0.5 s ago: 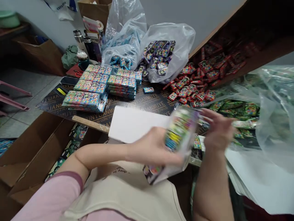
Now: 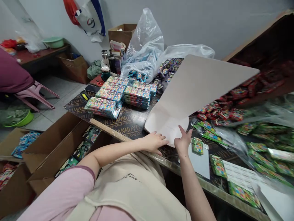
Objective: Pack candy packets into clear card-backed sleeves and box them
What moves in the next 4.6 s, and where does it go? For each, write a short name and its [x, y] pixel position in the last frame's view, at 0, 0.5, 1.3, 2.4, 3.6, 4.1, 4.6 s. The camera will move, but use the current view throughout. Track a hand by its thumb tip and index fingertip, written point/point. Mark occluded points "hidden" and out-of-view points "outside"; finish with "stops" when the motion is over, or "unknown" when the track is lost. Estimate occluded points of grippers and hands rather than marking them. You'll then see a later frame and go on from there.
stack of sleeved candy packs: [101, 107] [101, 107] [112, 111] [134, 112] [150, 113] [167, 135] [167, 135]
stack of sleeved candy packs: [109, 95] [109, 95] [109, 95] [109, 95] [109, 95] [111, 98] [116, 110]
left hand: [162, 151]/[167, 143] [88, 98]/[88, 107] [105, 114]/[107, 109] [124, 125]/[127, 102] [116, 96]/[113, 92] [108, 91]/[106, 96] [108, 106]/[109, 106]
right hand: [176, 136]/[180, 125] [126, 106]/[123, 115] [120, 116]/[126, 112] [136, 127]/[141, 104] [136, 119]/[136, 110] [120, 94]/[120, 100] [120, 111]/[126, 108]

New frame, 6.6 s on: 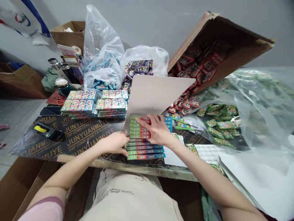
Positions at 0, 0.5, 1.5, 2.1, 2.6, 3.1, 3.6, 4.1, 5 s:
green printed candy display box: [145, 140] [146, 147] [142, 144] [142, 152] [144, 145] [142, 146] [122, 155] [106, 150] [106, 150]
stack of sleeved candy packs: [147, 127] [143, 131] [141, 132] hidden hidden hidden hidden hidden hidden
left hand: [131, 152]/[132, 141] [131, 141]/[137, 118] [117, 121]/[120, 114] [127, 169]/[126, 145] [128, 158]/[127, 141] [132, 163]/[130, 143] [75, 136]/[52, 135] [56, 136]/[50, 136] [54, 138]/[47, 137]
right hand: [146, 134]/[137, 119] [139, 142]/[132, 124] [172, 136]/[166, 123] [156, 174]/[161, 176] [157, 164]/[158, 163] [151, 162]/[158, 150] [105, 155]/[101, 144] [47, 133]/[51, 132] [61, 135]/[62, 138]

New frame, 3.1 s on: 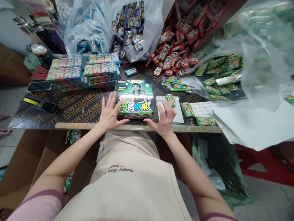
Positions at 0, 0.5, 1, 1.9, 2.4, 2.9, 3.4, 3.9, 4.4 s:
green printed candy display box: [135, 99] [109, 98] [92, 96] [92, 96] [104, 104] [99, 134] [110, 129] [114, 128] [110, 128]
strip of clear tape: hidden hidden hidden [53, 108] [91, 115] [152, 126] [122, 138] [124, 134] hidden
left hand: [127, 120]/[123, 101] [67, 104]/[42, 103] [49, 109]/[44, 109] [48, 111]/[41, 110] [99, 98]/[113, 97] [109, 135]/[100, 118] [114, 135]/[118, 120] [117, 135]/[118, 120] [125, 135]/[124, 120]
right hand: [145, 117]/[152, 105] [97, 110]/[91, 101] [39, 105]/[43, 106] [53, 105]/[55, 108] unknown

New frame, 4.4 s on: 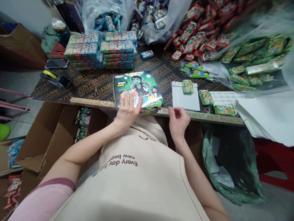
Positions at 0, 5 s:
left hand: [142, 113]/[142, 98] [126, 51]/[129, 52]
right hand: [168, 108]/[169, 111] [157, 76]/[158, 81]

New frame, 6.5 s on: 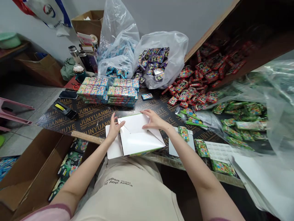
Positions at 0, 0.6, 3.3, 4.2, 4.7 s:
green printed candy display box: [141, 135] [158, 149] [159, 124] [159, 124] [157, 128]
stack of sleeved candy packs: [122, 96] [122, 96] [120, 112] [111, 120] [162, 127]
left hand: [126, 123]/[118, 114] [152, 172]/[152, 146] [107, 113]/[106, 112] [103, 132]/[98, 108] [140, 138]/[140, 129]
right hand: [142, 128]/[139, 112] [200, 121]/[176, 109] [121, 107]/[122, 108] [110, 133]/[105, 112] [158, 135]/[159, 115]

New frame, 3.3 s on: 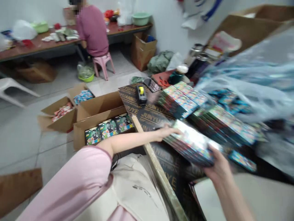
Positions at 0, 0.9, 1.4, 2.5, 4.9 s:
green printed candy display box: [221, 200] [221, 200] [215, 204] [225, 204] hidden
stack of sleeved candy packs: [191, 142] [175, 141] outside [211, 210] [211, 210]
stack of sleeved candy packs: [225, 125] [225, 125] [225, 125] [221, 125] outside
left hand: [181, 133]/[173, 125] [166, 147]/[175, 120] [191, 191]/[200, 184] unknown
right hand: [204, 143]/[199, 142] [167, 153]/[181, 131] outside [260, 135]/[247, 139] unknown

